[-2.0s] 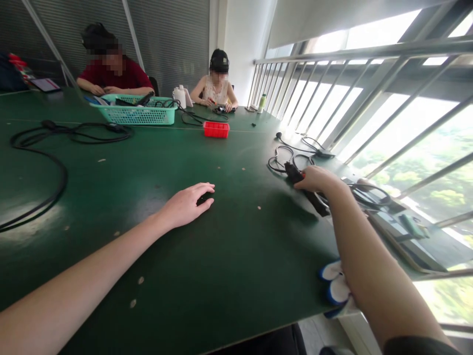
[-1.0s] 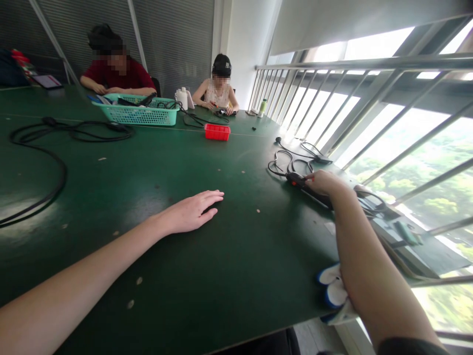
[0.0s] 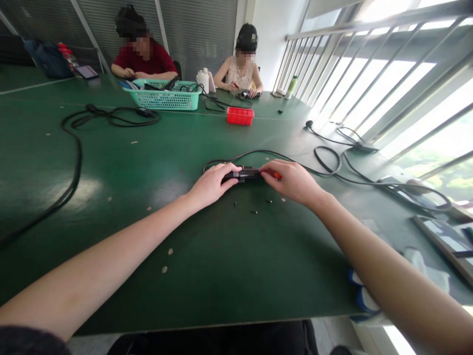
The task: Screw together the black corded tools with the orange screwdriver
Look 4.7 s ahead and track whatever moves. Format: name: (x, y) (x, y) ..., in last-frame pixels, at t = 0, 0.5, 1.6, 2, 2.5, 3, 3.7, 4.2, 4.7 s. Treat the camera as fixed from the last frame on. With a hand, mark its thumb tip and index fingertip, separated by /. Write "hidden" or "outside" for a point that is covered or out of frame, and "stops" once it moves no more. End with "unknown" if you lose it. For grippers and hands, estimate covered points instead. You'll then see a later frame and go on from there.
orange-handled screwdriver: (276, 176) (280, 192) (266, 181) (266, 182) (261, 181) (265, 189) (250, 206) (272, 179) (270, 177)
left hand: (237, 180)/(241, 174) (232, 181)/(235, 165) (236, 189)/(241, 171) (238, 191)/(243, 172) (238, 192)/(242, 172) (237, 189)/(241, 171) (240, 191)/(242, 172) (238, 192)/(246, 175) (238, 193)/(247, 177)
right hand: (262, 177)/(259, 176) (271, 201)/(274, 202) (256, 180)/(250, 176) (255, 179)/(248, 177) (250, 179)/(247, 178) (251, 188)/(244, 187) (242, 207)/(240, 209) (258, 178)/(252, 176) (255, 177)/(252, 178)

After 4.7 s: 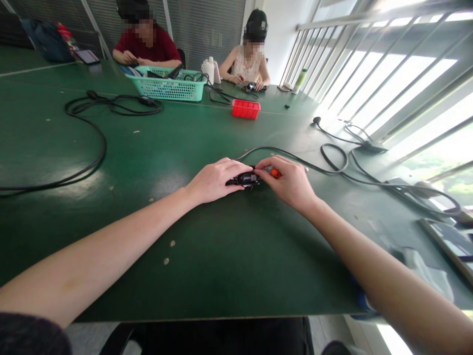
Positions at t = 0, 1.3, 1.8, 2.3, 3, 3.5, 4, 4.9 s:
orange-handled screwdriver: (276, 173) (266, 182) (289, 168) (286, 175) (275, 174) (268, 172) (266, 174) (288, 165)
left hand: (242, 188)/(252, 172) (248, 173)/(249, 171) (234, 174)/(235, 173) (235, 181)/(234, 177) stops
right hand: (260, 172)/(257, 173) (252, 177)/(250, 176) (275, 169)/(275, 163) (266, 180)/(283, 171) (263, 176)/(271, 169) (259, 180)/(259, 168) (256, 183)/(261, 170) (279, 167)/(287, 159)

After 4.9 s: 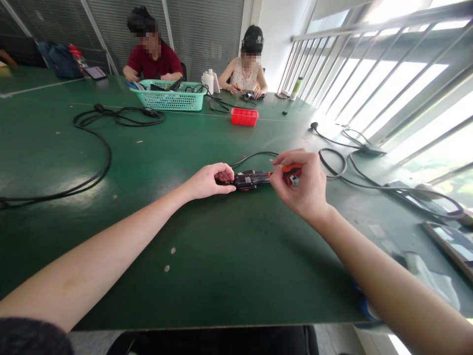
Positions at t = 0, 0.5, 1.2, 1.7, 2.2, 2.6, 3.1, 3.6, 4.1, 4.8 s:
orange-handled screwdriver: (285, 171) (287, 168) (280, 166) (269, 184) (264, 180) (269, 178) (266, 180) (294, 172) (290, 173) (291, 167)
right hand: (276, 172)/(284, 165) (278, 172)/(288, 164) (269, 176)/(280, 160) (257, 188)/(265, 184) (254, 186)/(257, 179) (256, 183)/(265, 168) (256, 186)/(261, 174) (285, 168)/(291, 163) (280, 170)/(285, 166) (279, 165)/(290, 156)

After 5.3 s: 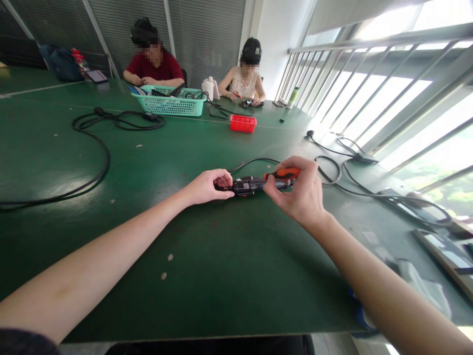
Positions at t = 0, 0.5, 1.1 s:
orange-handled screwdriver: (281, 174) (269, 184) (263, 186)
right hand: (271, 177)/(282, 162) (258, 189)/(267, 179) (254, 192)/(260, 180)

